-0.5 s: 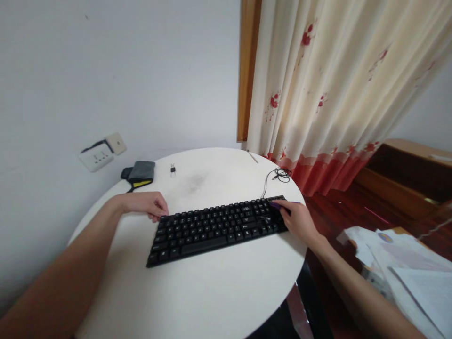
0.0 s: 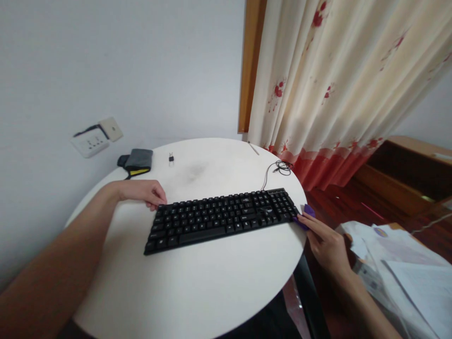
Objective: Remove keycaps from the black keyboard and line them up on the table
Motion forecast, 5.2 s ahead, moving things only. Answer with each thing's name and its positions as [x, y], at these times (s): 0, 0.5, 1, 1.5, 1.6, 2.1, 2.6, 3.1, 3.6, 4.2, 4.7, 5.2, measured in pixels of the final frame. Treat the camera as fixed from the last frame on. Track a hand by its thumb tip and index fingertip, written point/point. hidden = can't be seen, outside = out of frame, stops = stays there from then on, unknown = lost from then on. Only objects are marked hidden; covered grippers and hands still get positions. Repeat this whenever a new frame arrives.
purple cleaning cloth: [306, 216] [304, 220] [303, 222] [302, 223] [303, 223] [302, 224] [295, 227] [293, 231] [288, 233] [264, 242] [221, 248] [193, 257]
right hand: [309, 231]/[298, 219] [306, 229]/[297, 220] [309, 232]/[299, 221] [310, 232]/[299, 219] [310, 231]/[299, 220] [310, 230]/[299, 219] [301, 232]/[291, 221] [285, 237]/[272, 227] [278, 241]/[265, 230] [251, 245]/[238, 236] [207, 255]/[197, 256] [153, 269]/[155, 268]

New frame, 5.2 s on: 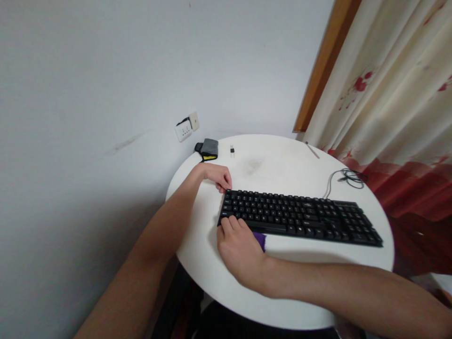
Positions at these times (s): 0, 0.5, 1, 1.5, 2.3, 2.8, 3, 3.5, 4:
purple cleaning cloth: [253, 239] [303, 245] [364, 246] [406, 253] [386, 217] [381, 189] [379, 178] [328, 143] [325, 137]
right hand: [223, 237]/[223, 237] [288, 247]/[277, 239] [367, 253]/[353, 239] [418, 246]/[399, 235] [381, 206]/[368, 202] unknown

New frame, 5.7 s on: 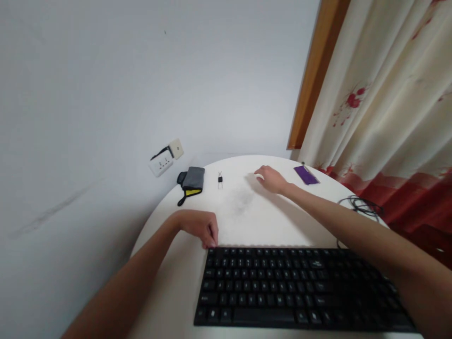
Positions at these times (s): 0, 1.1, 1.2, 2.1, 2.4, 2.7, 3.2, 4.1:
wire keycap puller with black grip: [220, 179] [245, 197] [257, 210] [254, 237] [241, 263] [239, 270] [237, 273] [235, 251]
left hand: [214, 250]/[215, 249] [228, 270]/[227, 269] [230, 272]/[228, 270] [230, 289]/[230, 284] [222, 291]/[230, 284] [222, 290]/[222, 287] [218, 288]/[221, 286] [225, 289]/[227, 284]
right hand: [260, 177]/[256, 174] [241, 216]/[241, 216] [246, 227]/[248, 226] [241, 238]/[239, 252] [227, 269]/[230, 276] [226, 281]/[226, 293] [225, 287]/[219, 291] [225, 261]/[231, 285]

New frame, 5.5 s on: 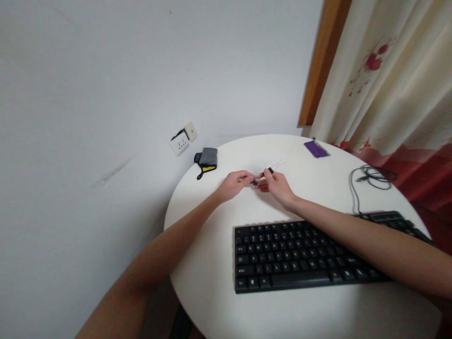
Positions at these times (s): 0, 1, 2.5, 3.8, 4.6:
wire keycap puller with black grip: [270, 171] [269, 174] [264, 180] stops
black keycap: [254, 183] [251, 175] [228, 173] [224, 172] [222, 173]
left hand: [254, 179]/[255, 180] [250, 178]/[252, 174] [228, 177]/[227, 170] [225, 176]/[221, 163] [224, 175]/[220, 164]
right hand: [263, 169]/[257, 179] [262, 172]/[258, 181] [257, 181]/[253, 193] [254, 183]/[253, 195] [253, 183]/[253, 196]

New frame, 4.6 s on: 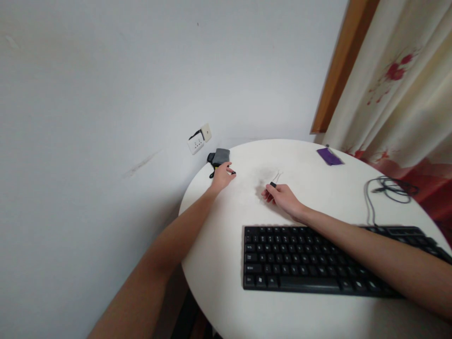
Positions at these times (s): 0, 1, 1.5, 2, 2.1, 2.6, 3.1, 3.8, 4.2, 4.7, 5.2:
wire keycap puller with black grip: [273, 185] [272, 185] [263, 203] [262, 216] [263, 208] [268, 192] [280, 177] [280, 179] [280, 180] [277, 184] [276, 184]
black keycap: hidden hidden hidden hidden hidden [264, 214] [267, 188] [269, 190] [273, 195] [241, 171] [239, 171]
left hand: [235, 175]/[232, 164] [237, 172]/[233, 163] [256, 213]/[256, 213] [249, 234]/[253, 226] [249, 233]/[255, 226] [261, 221]/[263, 214] [267, 192]/[269, 189] [269, 194]/[273, 191] [272, 197]/[276, 194] [241, 174]/[242, 172] [240, 175]/[240, 170]
right hand: [264, 184]/[263, 197] [264, 184]/[262, 197] [257, 208]/[257, 214] [257, 223]/[264, 228] [258, 216]/[261, 224] [261, 194]/[264, 205] [273, 178]/[269, 184] [273, 179]/[271, 185] [274, 181]/[272, 189] [271, 184]/[268, 190] [270, 185]/[267, 192]

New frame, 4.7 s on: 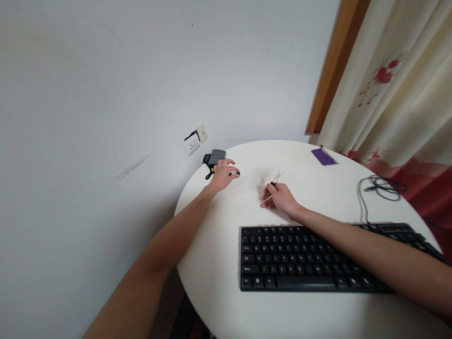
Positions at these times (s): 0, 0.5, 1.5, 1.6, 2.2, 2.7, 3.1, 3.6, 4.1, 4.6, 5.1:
left hand: [238, 175]/[238, 173] [236, 176]/[237, 172] [236, 176]/[237, 172] [236, 176]/[236, 173] [228, 177]/[228, 174] [228, 176]/[228, 174] [228, 177]/[228, 174] [247, 193]/[246, 194] [228, 178]/[227, 173] stops

